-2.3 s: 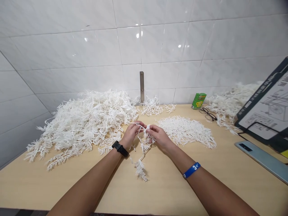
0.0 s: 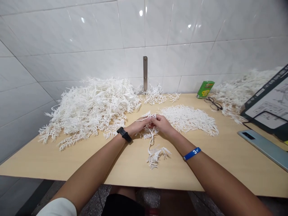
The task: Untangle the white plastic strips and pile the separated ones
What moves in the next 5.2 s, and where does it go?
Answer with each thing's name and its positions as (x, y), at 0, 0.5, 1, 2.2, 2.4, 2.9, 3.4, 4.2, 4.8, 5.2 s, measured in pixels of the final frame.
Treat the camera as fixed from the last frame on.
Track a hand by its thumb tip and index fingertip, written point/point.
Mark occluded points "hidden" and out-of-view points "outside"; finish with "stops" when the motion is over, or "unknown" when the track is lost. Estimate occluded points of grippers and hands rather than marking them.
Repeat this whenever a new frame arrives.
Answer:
tangled white plastic branch of strips: (152, 137) (150, 137) (146, 138) (148, 131) (149, 131) (150, 131) (150, 131) (138, 137) (142, 137) (139, 134)
left hand: (152, 117)/(153, 124) (152, 117)/(156, 120) (146, 112)/(156, 115) (137, 107)/(147, 108) (141, 108)/(149, 110) (142, 108)/(150, 112) (142, 108)/(151, 113) (141, 108)/(151, 111) (145, 110)/(153, 114) (138, 106)/(145, 110)
right hand: (148, 117)/(152, 123) (145, 121)/(150, 125) (143, 123)/(147, 128) (161, 108)/(157, 119) (155, 113)/(153, 120) (162, 108)/(159, 118) (162, 112)/(159, 111) (142, 124)/(146, 133) (143, 122)/(147, 132) (153, 115)/(148, 120)

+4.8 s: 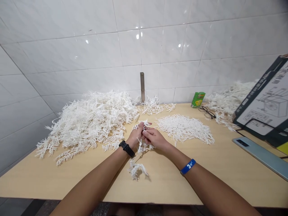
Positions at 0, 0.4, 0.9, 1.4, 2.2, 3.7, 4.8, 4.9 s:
tangled white plastic branch of strips: (140, 148) (137, 145) (142, 145) (146, 143) (133, 146) (135, 146) (138, 150) (139, 150)
left hand: (142, 121)/(151, 124) (136, 117)/(143, 121) (142, 121)/(147, 124) (147, 123)/(150, 121) (135, 117)/(142, 119) (139, 119)/(145, 123) (145, 123)/(152, 126) (143, 122)/(149, 125)
right hand: (141, 133)/(145, 143) (150, 125)/(146, 130) (149, 125)/(147, 127) (147, 126)/(147, 131) (144, 132)/(148, 139) (142, 137)/(147, 145) (144, 132)/(149, 140) (143, 135)/(148, 142)

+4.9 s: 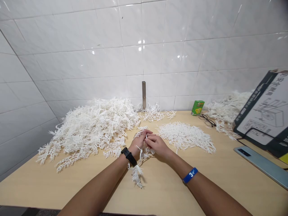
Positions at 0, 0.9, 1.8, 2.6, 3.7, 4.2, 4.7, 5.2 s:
tangled white plastic branch of strips: (140, 158) (135, 160) (134, 150) (143, 147) (143, 146) (142, 148) (140, 146) (142, 147)
left hand: (145, 129)/(150, 132) (151, 136)/(144, 147) (146, 131)/(142, 139) (147, 128)/(151, 138) (147, 128)/(154, 128) (147, 129)/(154, 133) (137, 122)/(144, 124) (141, 125)/(149, 126)
right hand: (144, 142)/(150, 149) (148, 135)/(145, 133) (146, 142)/(145, 142) (149, 134)/(147, 138) (140, 146)/(141, 149) (140, 143)/(145, 147) (145, 140)/(149, 146) (145, 137)/(143, 141)

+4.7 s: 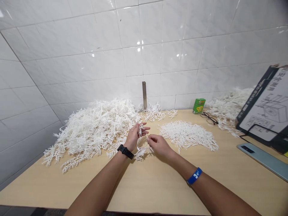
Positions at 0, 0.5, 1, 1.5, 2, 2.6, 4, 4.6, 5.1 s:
tangled white plastic branch of strips: (142, 146) (145, 146) (146, 150) (142, 149) (144, 148) (145, 152) (144, 150) (144, 156) (142, 150)
left hand: (138, 122)/(146, 123) (143, 125)/(151, 126) (146, 127)/(152, 128) (139, 123)/(145, 126) (140, 124)/(148, 125) (148, 128)/(158, 131) (142, 125)/(150, 125) (145, 126)/(151, 130) (139, 123)/(147, 124)
right hand: (147, 139)/(151, 145) (147, 136)/(145, 140) (145, 139)/(149, 146) (142, 146)/(150, 152) (161, 130)/(159, 129) (147, 135)/(150, 141) (157, 130)/(154, 131) (145, 143)/(150, 150) (159, 133)/(154, 130)

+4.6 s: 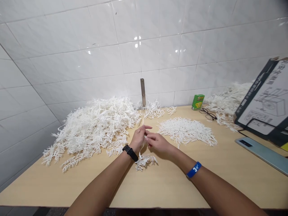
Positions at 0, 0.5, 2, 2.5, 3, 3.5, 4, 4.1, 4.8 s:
tangled white plastic branch of strips: (144, 153) (142, 148) (151, 133) (152, 131) (153, 132) (147, 134) (149, 138) (151, 138) (153, 140)
left hand: (144, 124)/(151, 128) (138, 120)/(146, 121) (142, 126)/(143, 128) (145, 133)/(149, 132) (146, 134)/(151, 133) (138, 126)/(138, 130) (133, 124)/(134, 125) (134, 124)/(135, 124) (149, 130)/(149, 126)
right hand: (144, 140)/(150, 147) (158, 130)/(154, 127) (163, 122)/(163, 121) (158, 125)/(158, 124) (158, 125)/(157, 124) (160, 124)/(160, 124) (159, 123)/(160, 124) (159, 123)/(159, 124) (150, 130)/(149, 128)

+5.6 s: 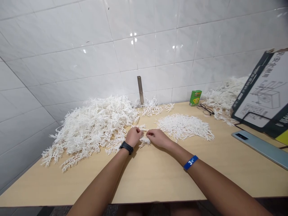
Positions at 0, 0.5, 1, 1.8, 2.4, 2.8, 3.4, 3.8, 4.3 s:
tangled white plastic branch of strips: (144, 136) (142, 134) (144, 139) (147, 142) (147, 143) (146, 143) (147, 144) stops
left hand: (142, 131)/(140, 133) (137, 130)/(135, 127) (140, 125)/(138, 124) (149, 131)/(152, 130) (153, 131)/(154, 133) (150, 128)/(153, 129) (150, 127)/(154, 123) (152, 128)/(155, 124) (151, 126)/(155, 128)
right hand: (149, 136)/(146, 139) (152, 127)/(150, 129) (153, 126)/(151, 125) (149, 130)/(148, 129) (150, 130)/(150, 132) (150, 131)/(151, 136) (153, 126)/(151, 129) (149, 130)/(154, 135) (150, 133)/(153, 136)

